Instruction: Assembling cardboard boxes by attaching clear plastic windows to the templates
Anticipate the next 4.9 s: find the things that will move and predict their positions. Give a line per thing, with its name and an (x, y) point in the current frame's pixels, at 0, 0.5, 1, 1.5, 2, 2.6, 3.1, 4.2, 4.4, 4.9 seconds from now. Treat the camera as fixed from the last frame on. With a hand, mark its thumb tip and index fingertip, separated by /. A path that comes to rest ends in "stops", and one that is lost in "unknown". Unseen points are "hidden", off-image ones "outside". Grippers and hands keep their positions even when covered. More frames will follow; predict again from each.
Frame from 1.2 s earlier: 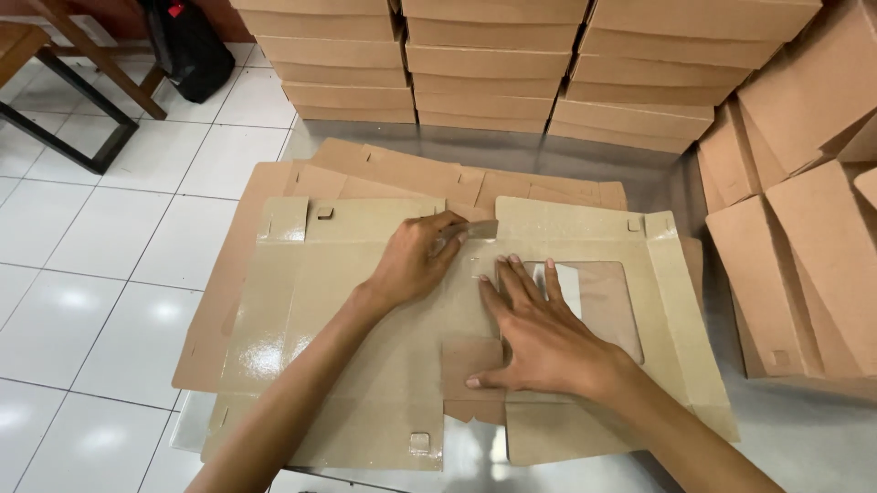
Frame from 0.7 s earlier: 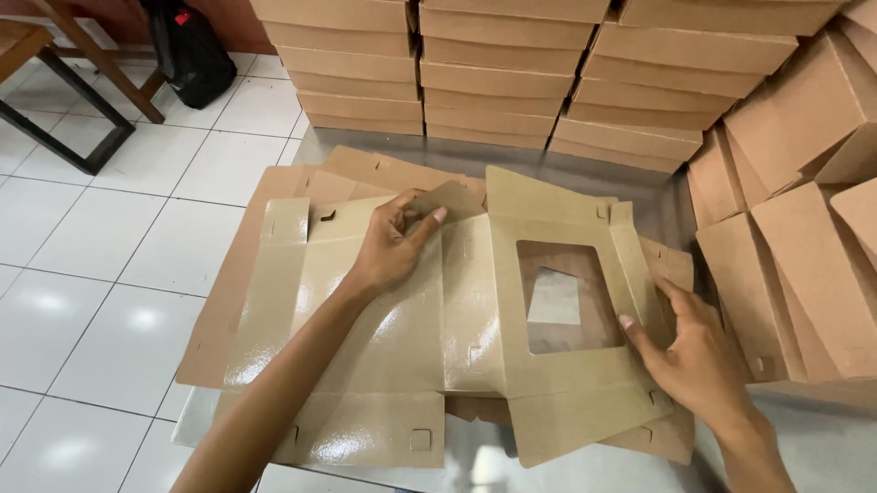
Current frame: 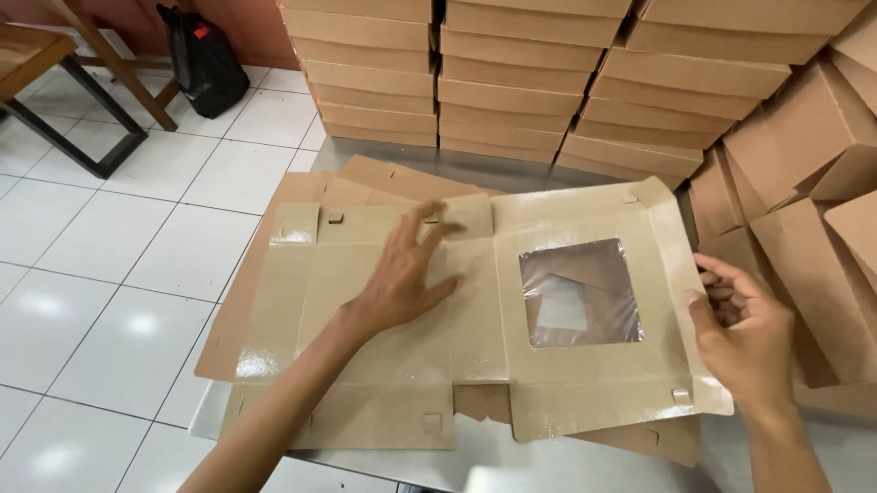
glossy cardboard box template with clear window: (480, 310) (499, 285) (558, 270) (552, 264) stops
left hand: (462, 277)/(461, 229) (485, 386)/(491, 244) (520, 385)/(517, 276) (474, 424)/(480, 341) (461, 332)/(466, 311) (454, 312)/(478, 309) (458, 316)/(477, 314) (459, 318)/(471, 312) (457, 317)/(468, 311) (467, 320)/(468, 309)
right hand: (693, 296)/(695, 258) (749, 221)/(749, 179) (757, 188)/(764, 113) (519, 323)/(513, 301) (569, 301)/(555, 294) (534, 327)/(536, 328) (543, 328)/(552, 335) (437, 347)/(482, 326) (425, 351)/(475, 324) (536, 352)/(525, 333)

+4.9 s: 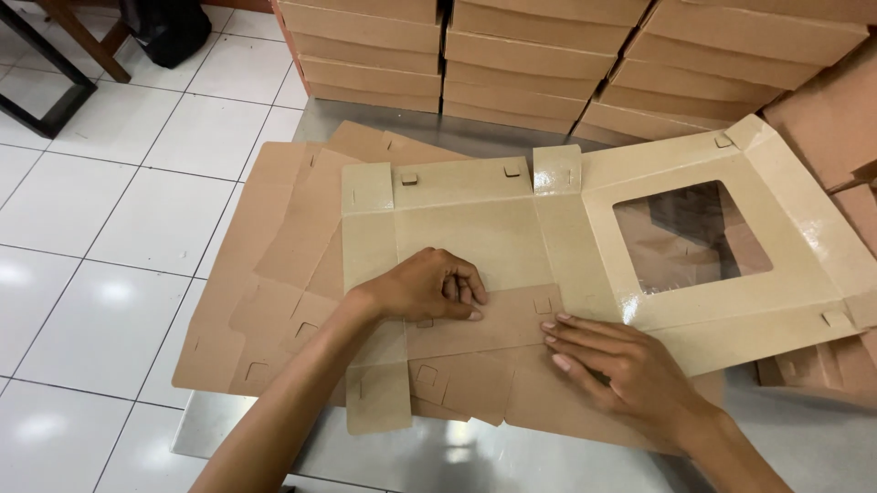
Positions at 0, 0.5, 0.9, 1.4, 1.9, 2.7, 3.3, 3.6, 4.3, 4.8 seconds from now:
glossy cardboard box template with clear window: (575, 263) (579, 265) (570, 267) (569, 265) (570, 262) (552, 284) (546, 283) (546, 293) (552, 281) (554, 287)
left hand: (478, 320)/(478, 308) (480, 320)/(482, 306) (481, 320)/(483, 306) (479, 317)/(484, 289) (473, 324)/(498, 289) (430, 405)/(466, 384) (476, 296)/(481, 258) (469, 269)/(463, 212) (487, 301)/(471, 233) (485, 302)/(471, 236)
right hand: (557, 360)/(544, 339) (472, 414)/(468, 351) (408, 419)/(393, 359) (467, 393)/(454, 343) (510, 241)/(511, 242) (484, 211)/(465, 174) (469, 198)/(469, 174) (463, 244)/(464, 235) (537, 197)/(541, 149) (518, 220)/(534, 206)

